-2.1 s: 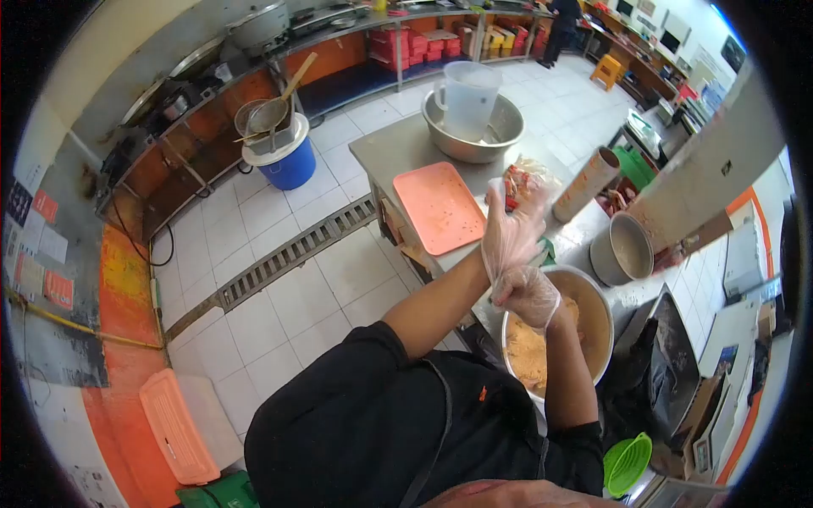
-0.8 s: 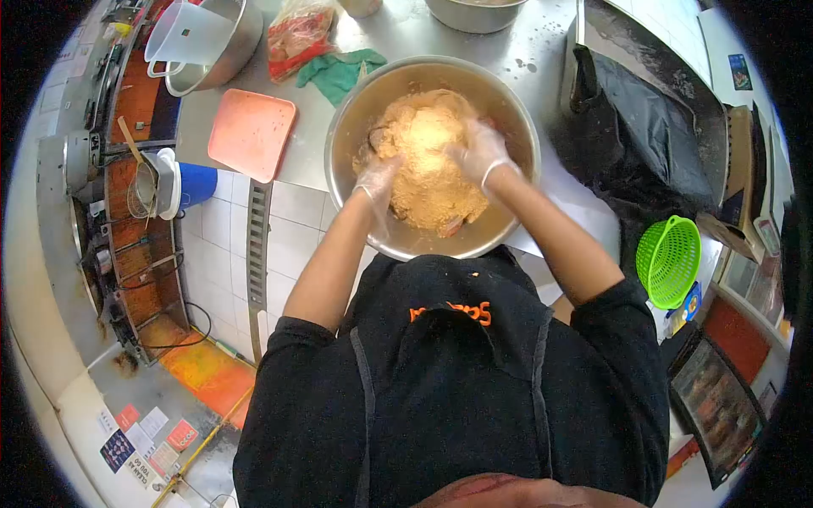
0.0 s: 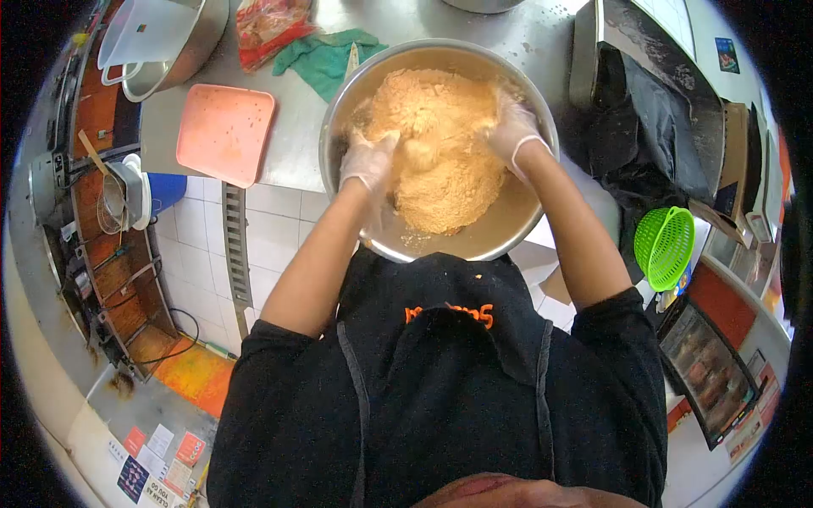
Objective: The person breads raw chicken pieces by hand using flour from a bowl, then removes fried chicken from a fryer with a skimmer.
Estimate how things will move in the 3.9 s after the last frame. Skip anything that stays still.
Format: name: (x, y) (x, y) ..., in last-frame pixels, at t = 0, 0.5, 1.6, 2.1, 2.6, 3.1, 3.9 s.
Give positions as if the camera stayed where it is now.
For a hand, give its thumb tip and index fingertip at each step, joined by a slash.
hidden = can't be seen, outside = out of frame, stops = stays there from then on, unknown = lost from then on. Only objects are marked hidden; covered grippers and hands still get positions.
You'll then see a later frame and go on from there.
bunch of floured chicken pieces: (432, 137) (446, 119) (421, 133) (419, 138) (425, 141) (454, 138) (424, 128)
left hand: (399, 128)/(365, 124) (434, 145)/(409, 125) (393, 154)/(374, 124) (394, 117)/(400, 122) (422, 120)/(404, 145) (414, 153)/(404, 125) (391, 138)/(377, 117)
right hand: (483, 124)/(496, 95) (470, 141)/(462, 124) (481, 107)/(474, 79) (450, 115)/(438, 104) (437, 135)/(444, 140) (501, 155)/(489, 114) (469, 172)/(456, 143)

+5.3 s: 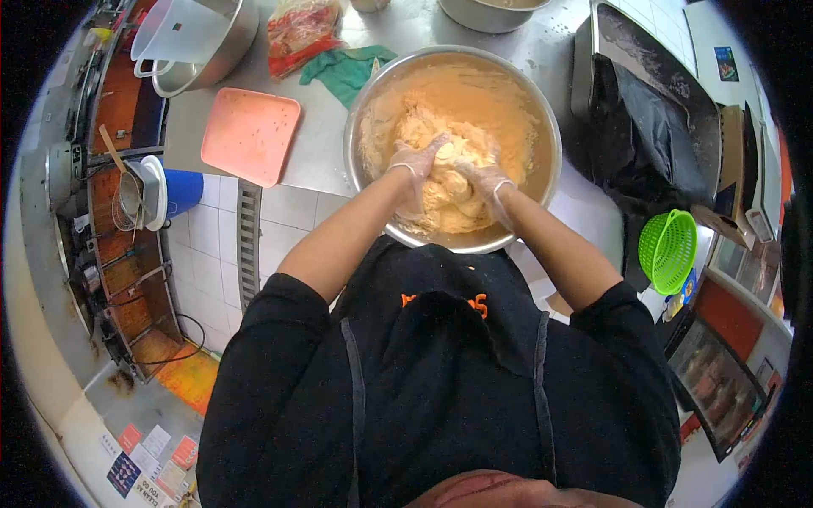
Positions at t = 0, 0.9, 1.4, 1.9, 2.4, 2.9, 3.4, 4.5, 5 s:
bunch of floured chicken pieces: (448, 165) (454, 155) (453, 172) (472, 162) (458, 147) (452, 136) (453, 159) (443, 138) (452, 147)
left hand: (449, 134)/(420, 151) (400, 69)/(436, 98) (445, 178)/(426, 156) (443, 137)/(457, 153) (424, 150)/(417, 121) (454, 141)/(443, 124) (437, 148)/(407, 158) (415, 91)/(422, 114) (423, 125)/(431, 146)
right hand: (457, 160)/(484, 147) (465, 77)/(465, 83) (471, 199)/(459, 166) (475, 158)/(482, 120) (511, 123)/(507, 117) (456, 153)/(453, 128) (479, 143)/(486, 145) (451, 103)/(453, 93) (473, 130)/(482, 134)

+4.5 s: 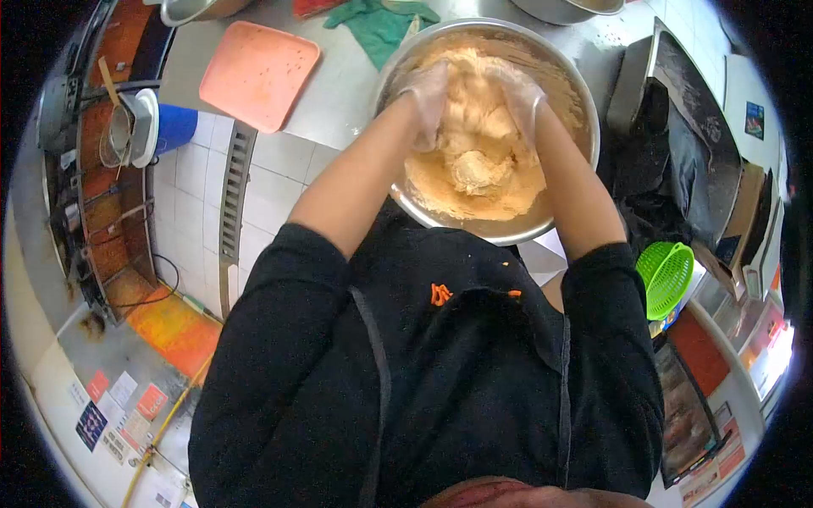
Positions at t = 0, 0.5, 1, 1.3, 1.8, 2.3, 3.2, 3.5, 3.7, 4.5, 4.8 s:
bunch of floured chicken pieces: (474, 114) (486, 127) (497, 141) (488, 141) (520, 112) (495, 138) (468, 130) (489, 125) (553, 136) (538, 148) (547, 145)
left hand: (458, 59)/(456, 84) (462, 98)/(461, 121) (475, 135)/(479, 115) (465, 123)/(427, 129) (487, 115)/(489, 87) (511, 137)/(477, 157) (479, 75)/(467, 89) (464, 110)/(460, 87) (451, 122)/(437, 101) (477, 95)/(462, 77) (514, 114)/(495, 100)
right hand: (490, 80)/(493, 71) (515, 116)/(517, 121) (528, 162)/(532, 127) (518, 106)/(541, 97) (539, 112)/(539, 85) (513, 135)/(514, 142) (473, 97)/(479, 87) (505, 135)/(510, 112) (542, 131)/(546, 123) (525, 155)/(529, 136) (535, 159)/(545, 127)

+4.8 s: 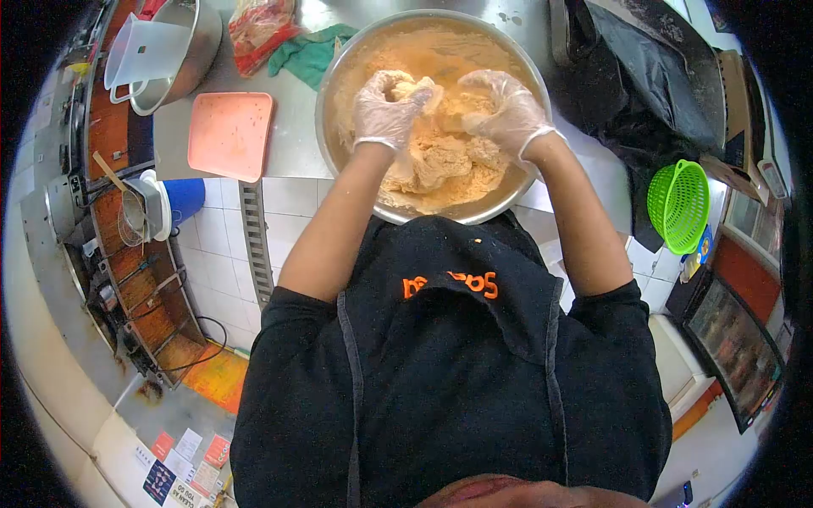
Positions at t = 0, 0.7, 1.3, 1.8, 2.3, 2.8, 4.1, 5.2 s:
bunch of floured chicken pieces: (475, 104) (493, 72) (497, 91) (436, 103) (482, 75) (481, 112) (484, 106) (473, 108)
left hand: (430, 89)/(411, 84) (382, 128)/(381, 112) (384, 121)/(362, 101) (420, 92)/(419, 87) (431, 177)/(430, 157) (432, 112)/(429, 123) (418, 114)/(400, 86) (450, 125)/(450, 118)
right hand: (467, 122)/(468, 88) (482, 75)/(478, 58) (587, 68)/(519, 1) (433, 127)/(432, 91) (478, 102)/(472, 87) (470, 122)/(464, 97) (492, 105)/(491, 101) (458, 143)/(466, 107)

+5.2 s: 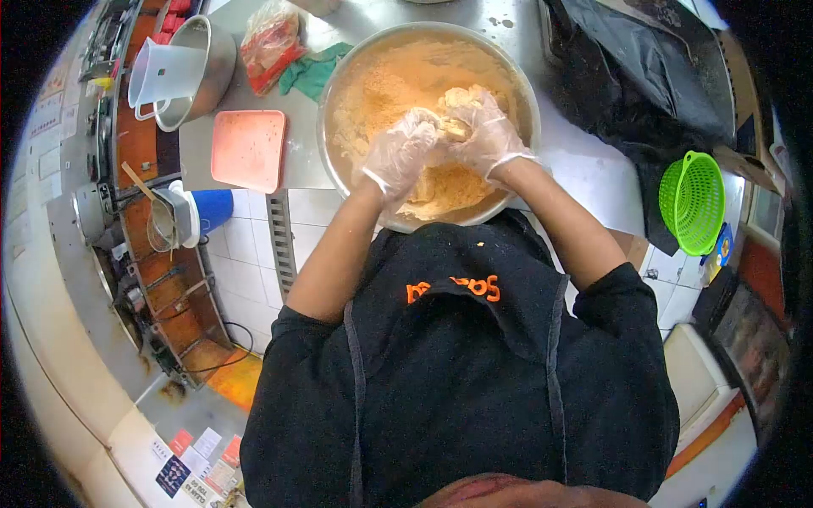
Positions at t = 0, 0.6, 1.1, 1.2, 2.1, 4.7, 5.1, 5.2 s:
bunch of floured chicken pieces: (457, 114) (448, 109) (388, 42) outside outside hidden hidden outside
left hand: (430, 132)/(433, 126) (413, 209)/(400, 162) (407, 196)/(397, 178) (404, 190)/(397, 175) (404, 170)/(405, 169) unknown
right hand: (447, 149)/(455, 114) (440, 138)/(434, 102) (401, 36)/(376, 8) outside outside unknown

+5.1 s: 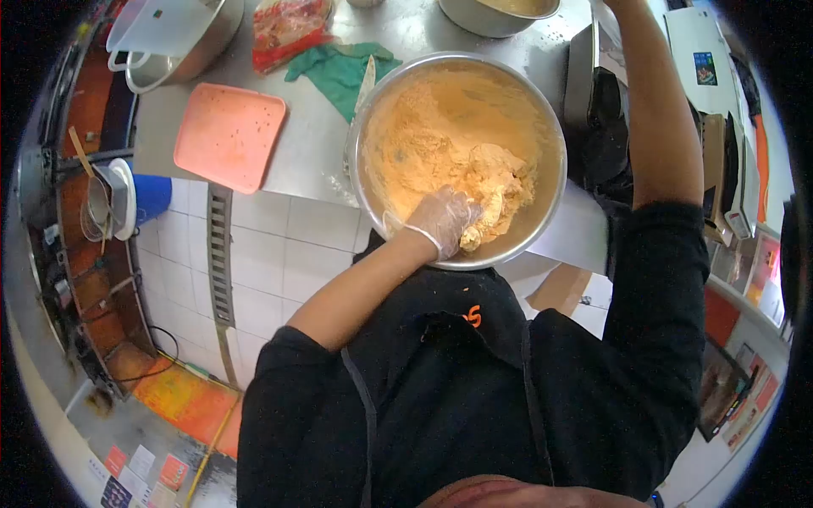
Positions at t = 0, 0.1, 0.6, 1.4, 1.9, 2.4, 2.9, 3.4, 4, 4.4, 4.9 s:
bunch of floured chicken pieces: hidden (544, 12) (402, 132) (411, 135) stops
bunch of floured chicken pieces: (493, 184) (493, 184) (493, 184) (478, 177) (500, 183) (522, 159) (508, 187) (527, 158) (504, 178) stops
left hand: (467, 239)/(471, 219) (468, 238)/(474, 221) (463, 226)/(468, 204) (467, 219)/(449, 199) (500, 176)/(491, 169) (449, 222)/(430, 204) (495, 211)/(495, 184) (481, 234)/(452, 209) (512, 175)/(486, 176) (476, 153)/(459, 164) (482, 184)/(477, 175)
right hand: outside outside (419, 100)/(416, 83) (503, 165)/(503, 150) (508, 190)/(507, 160) (527, 157)/(524, 150) (520, 193)/(511, 164) (525, 172)/(526, 154) (515, 193)/(511, 176) (506, 199)/(504, 170) (505, 199)/(503, 175)

